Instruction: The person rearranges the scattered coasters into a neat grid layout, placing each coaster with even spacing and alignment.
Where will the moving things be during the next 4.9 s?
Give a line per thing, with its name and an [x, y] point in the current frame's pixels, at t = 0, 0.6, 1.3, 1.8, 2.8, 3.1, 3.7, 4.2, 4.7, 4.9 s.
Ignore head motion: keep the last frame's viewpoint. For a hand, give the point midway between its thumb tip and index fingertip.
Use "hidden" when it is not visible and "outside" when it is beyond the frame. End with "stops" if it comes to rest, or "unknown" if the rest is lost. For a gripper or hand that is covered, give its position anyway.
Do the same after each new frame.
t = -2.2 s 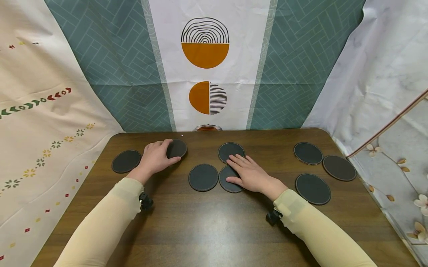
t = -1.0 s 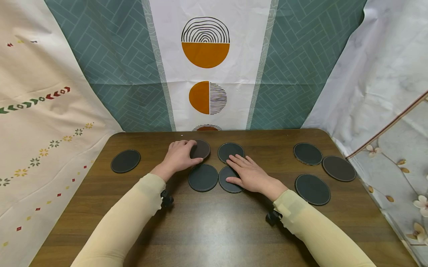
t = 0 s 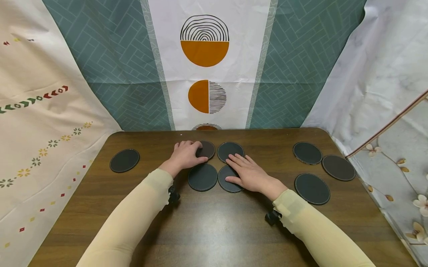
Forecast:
left hand: [202, 153] [203, 153] [203, 154] [200, 150] [165, 150] [154, 151] [134, 155] [128, 158] [126, 156] [126, 155]

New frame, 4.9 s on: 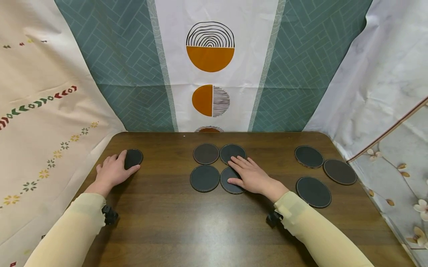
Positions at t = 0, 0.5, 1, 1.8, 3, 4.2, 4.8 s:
black round coaster: [130, 159] [130, 161] [136, 163] [157, 165] [173, 177] [177, 180] [176, 179]
left hand: [130, 158] [130, 159] [135, 161] [155, 165] [173, 177] [177, 182] [180, 185]

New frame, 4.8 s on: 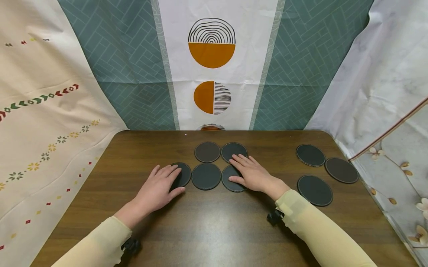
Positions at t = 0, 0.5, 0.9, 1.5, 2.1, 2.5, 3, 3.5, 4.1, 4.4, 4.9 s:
black round coaster: [315, 191] [315, 191] [315, 191] [315, 191] [315, 191] [315, 191] [315, 191] [315, 191] [314, 189] [314, 188] [294, 181]

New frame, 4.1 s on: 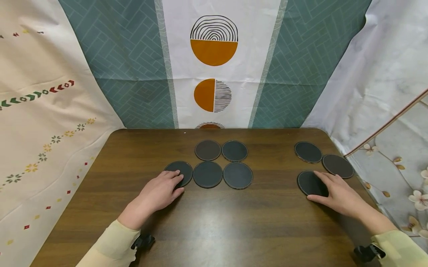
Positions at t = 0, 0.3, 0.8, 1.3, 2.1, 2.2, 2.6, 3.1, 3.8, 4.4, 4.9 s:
black round coaster: [314, 185] [314, 184] [295, 177] [266, 165] [224, 150] [219, 149] [203, 146] [188, 143] [180, 148] stops
right hand: [310, 185] [309, 184] [291, 176] [261, 166] [221, 151] [216, 150] [199, 145] [184, 143] [175, 147] stops

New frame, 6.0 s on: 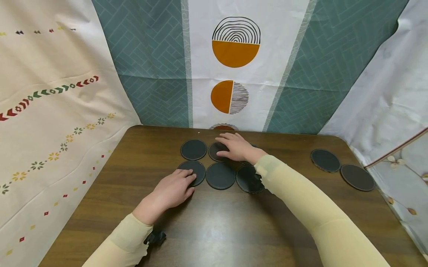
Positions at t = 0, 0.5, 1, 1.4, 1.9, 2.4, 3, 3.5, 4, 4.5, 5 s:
left hand: [193, 183] [193, 183] [193, 182] [197, 179] [223, 168] [228, 170] [222, 177] [221, 177] [220, 180] stops

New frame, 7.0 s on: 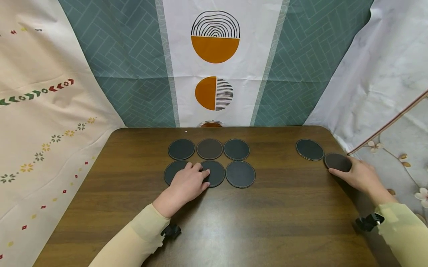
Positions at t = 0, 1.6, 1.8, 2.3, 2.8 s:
brown round coaster: [338, 163] [301, 163] [294, 163] [280, 167] [274, 170]
right hand: [339, 163] [299, 164] [292, 165] [278, 168] [272, 171]

